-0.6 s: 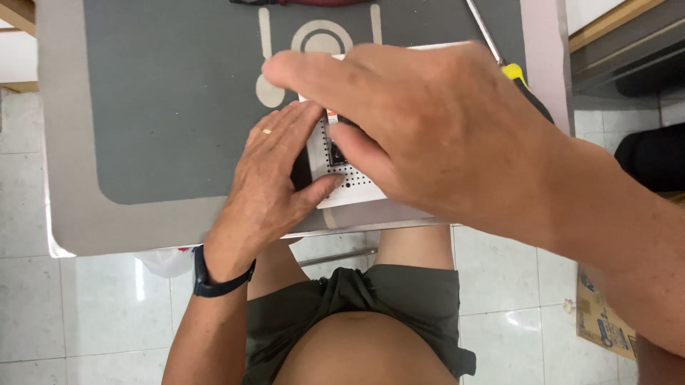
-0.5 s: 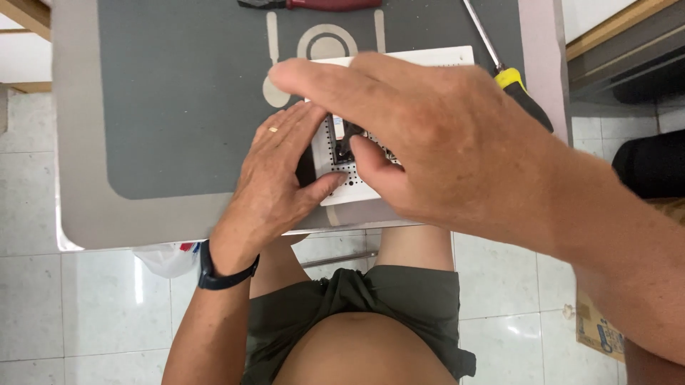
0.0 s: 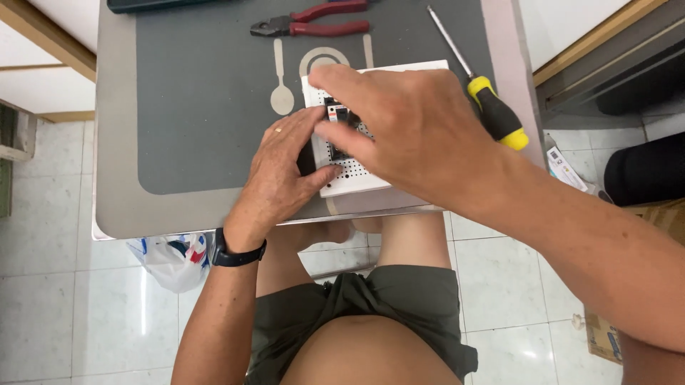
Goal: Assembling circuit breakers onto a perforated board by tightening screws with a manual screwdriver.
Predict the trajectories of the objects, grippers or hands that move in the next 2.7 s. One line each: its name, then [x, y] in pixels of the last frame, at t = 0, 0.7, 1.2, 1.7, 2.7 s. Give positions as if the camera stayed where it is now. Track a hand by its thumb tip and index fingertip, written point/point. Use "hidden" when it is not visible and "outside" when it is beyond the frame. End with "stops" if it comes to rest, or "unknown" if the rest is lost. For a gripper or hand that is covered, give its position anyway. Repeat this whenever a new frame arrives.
left hand: [335, 170]/[323, 109] [336, 171]/[323, 111] [336, 169]/[330, 133] [337, 173]/[336, 117] [338, 167]/[336, 123]
right hand: [327, 115]/[329, 89] [324, 116]/[302, 72] [325, 118]/[287, 111] [332, 99]/[332, 102] [345, 120]/[287, 110]

